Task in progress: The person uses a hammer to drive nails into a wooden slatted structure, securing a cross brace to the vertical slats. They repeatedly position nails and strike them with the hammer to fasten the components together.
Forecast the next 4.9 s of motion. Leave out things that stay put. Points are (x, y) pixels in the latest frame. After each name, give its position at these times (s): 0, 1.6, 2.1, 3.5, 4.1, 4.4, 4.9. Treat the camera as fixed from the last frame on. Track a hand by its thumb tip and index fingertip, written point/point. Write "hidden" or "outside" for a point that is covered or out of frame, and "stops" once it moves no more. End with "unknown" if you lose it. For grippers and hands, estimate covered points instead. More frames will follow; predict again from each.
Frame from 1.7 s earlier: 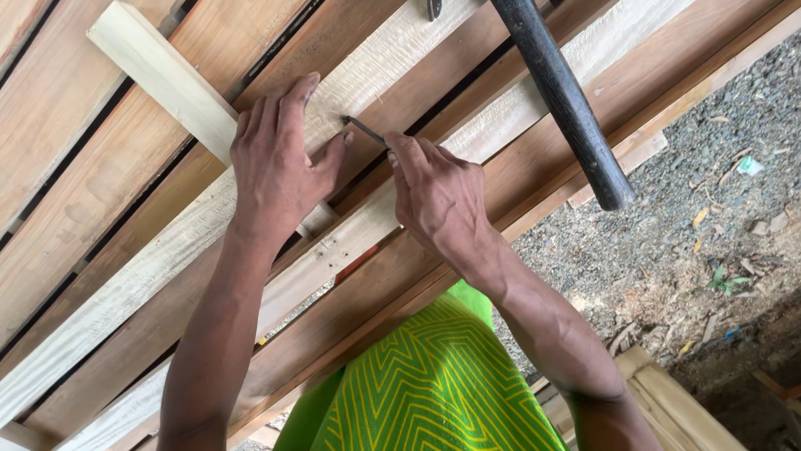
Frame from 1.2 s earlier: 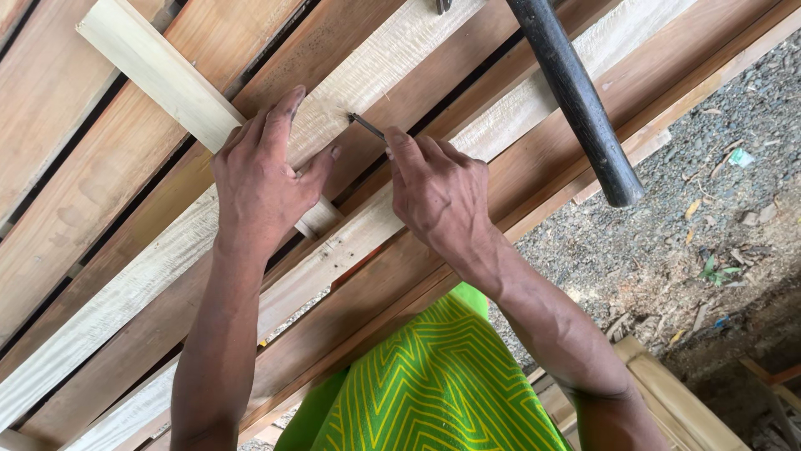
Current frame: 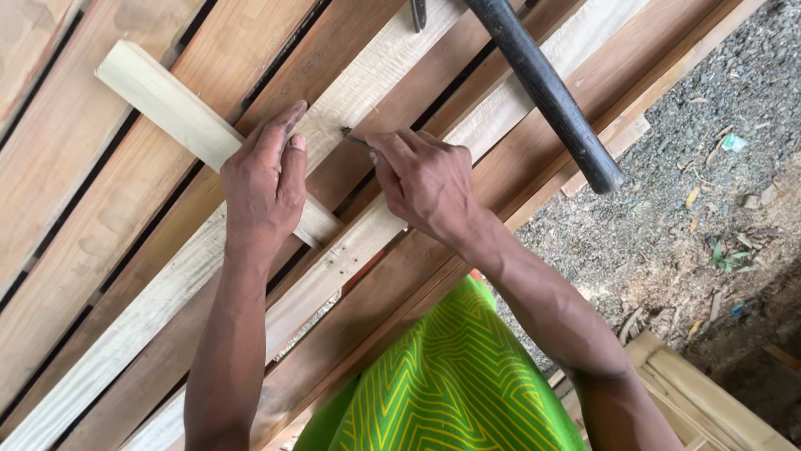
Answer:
large metal nail: (359, 140) (315, 133) (363, 142) hidden (395, 130) (384, 132) (382, 131)
left hand: (297, 137)/(299, 107) (314, 175)/(322, 143) (321, 167)/(321, 123) unknown
right hand: (379, 154)/(372, 141) (365, 150)/(369, 143) (381, 153)/(374, 140) (430, 180)/(426, 137) (427, 142)/(421, 118) (411, 147)/(396, 128) (413, 145)/(393, 130)

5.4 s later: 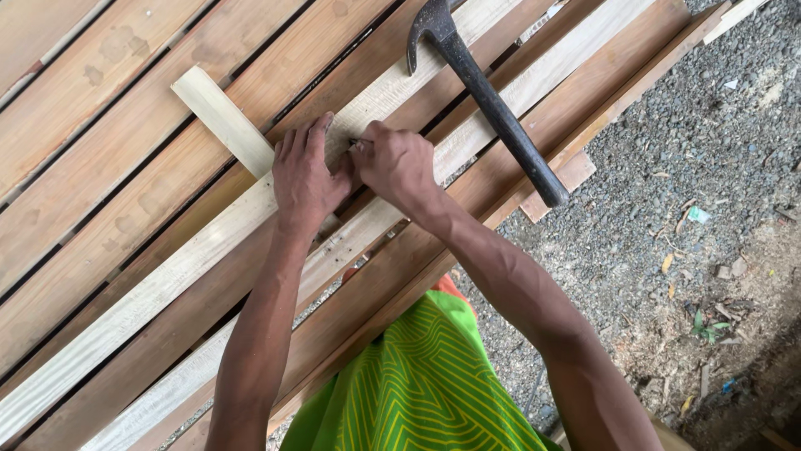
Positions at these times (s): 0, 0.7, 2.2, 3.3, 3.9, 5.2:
left hand: (346, 157)/(328, 113) (335, 134)/(326, 112) (346, 161)/(323, 113) (350, 162)/(336, 145) (348, 161)/(323, 117) (381, 159)/(377, 133)
right hand: (366, 146)/(375, 148) (380, 145)/(386, 143) (367, 143)/(376, 152) (434, 162)/(416, 150) (369, 148)/(371, 145) (382, 169)/(378, 139)

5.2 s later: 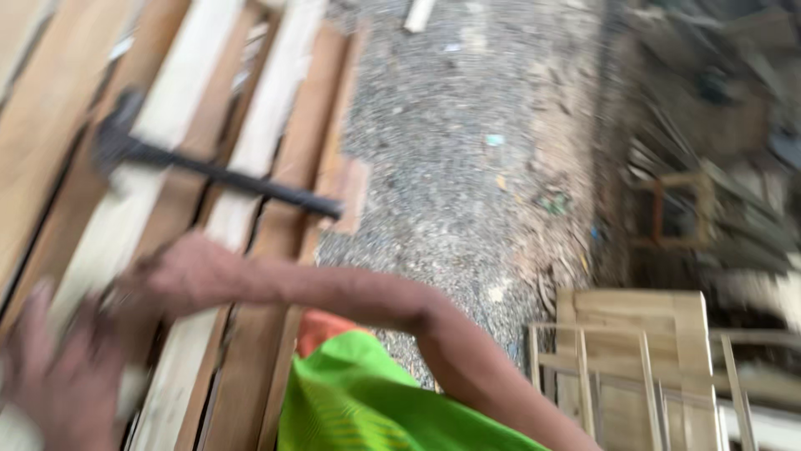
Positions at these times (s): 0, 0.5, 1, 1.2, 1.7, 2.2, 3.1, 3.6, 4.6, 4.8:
large metal nail: hidden hidden hidden hidden (112, 285) (105, 284) (111, 282) (147, 266) (122, 274) (117, 275)
right hand: (155, 297)/(126, 277) (162, 289)/(146, 263) (164, 272)/(147, 233) (180, 284)/(152, 257) (138, 291)/(119, 282) (135, 283)/(130, 276) (146, 267)/(142, 274) (148, 265)/(161, 260) (137, 265)/(136, 273) (129, 262)/(135, 262)

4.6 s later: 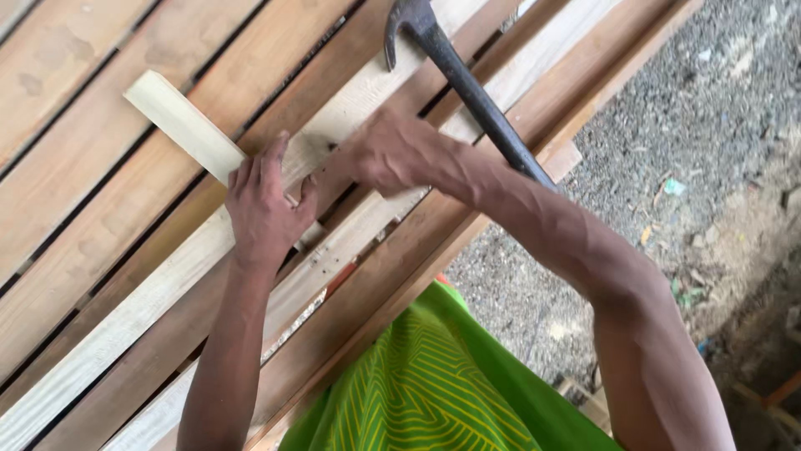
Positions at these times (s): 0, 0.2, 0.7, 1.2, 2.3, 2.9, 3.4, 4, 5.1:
black claw hammer: (467, 88) (467, 88) (467, 88) (467, 88) hidden (196, 443) (206, 439) outside outside
large metal nail: (351, 152) (347, 151) (347, 180) (346, 212) (139, 427) outside stops
left hand: (307, 175)/(283, 126) (308, 180)/(286, 136) (321, 188)/(303, 136) (358, 229)/(360, 205) (152, 443)/(133, 435) outside outside outside outside
right hand: (363, 149)/(357, 156) (363, 146)/(365, 148) (351, 170)/(334, 180) (376, 223)/(363, 212) (287, 334)/(276, 316) outside outside outside outside

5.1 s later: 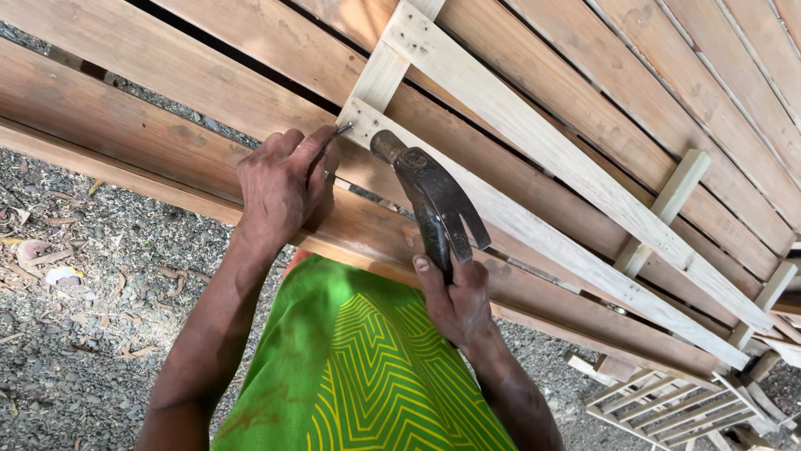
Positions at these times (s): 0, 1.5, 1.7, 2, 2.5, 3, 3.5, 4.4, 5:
black claw hammer: (434, 234) (457, 204) (534, 239) (403, 181) (456, 203) (468, 214) (433, 204) (488, 170) (467, 102)
large metal nail: (343, 129) (351, 113) (352, 113) (348, 118) (366, 124) (369, 123) (370, 122) (403, 28) (406, 24)
left hand: (323, 157)/(333, 126) (333, 133)/(340, 110) (335, 130)/(342, 111) (337, 135)/(342, 112) (347, 141)/(354, 122) (344, 150)/(362, 119) (338, 155)/(362, 122) (391, 37)/(395, 25) (390, 26)/(399, 12)
right hand: (426, 261)/(434, 242) (446, 233)/(442, 225) (505, 283)/(493, 251) (416, 212)/(413, 228) (443, 222)/(440, 232) (457, 241)/(452, 239) (423, 221)/(431, 231) (478, 189)/(478, 191) (454, 113)/(461, 121)

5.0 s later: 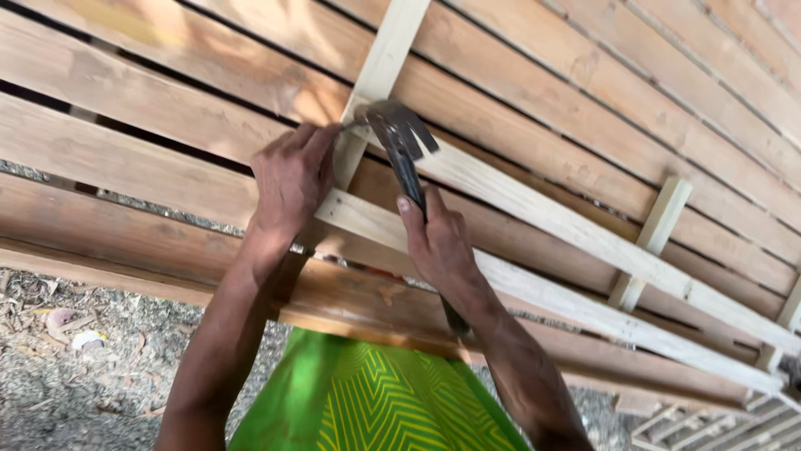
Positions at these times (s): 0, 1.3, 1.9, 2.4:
black claw hammer: (411, 185) (421, 189) (458, 181) (498, 189)
large metal nail: (348, 125) (358, 124) (369, 118) (369, 119)
left hand: (334, 129)/(340, 117) (350, 133)/(355, 120) (358, 129)/(358, 121) (360, 129)/(359, 118)
right hand: (402, 194)/(413, 198) (414, 202)/(425, 207) (449, 202)/(448, 216) (484, 220)/(472, 222)

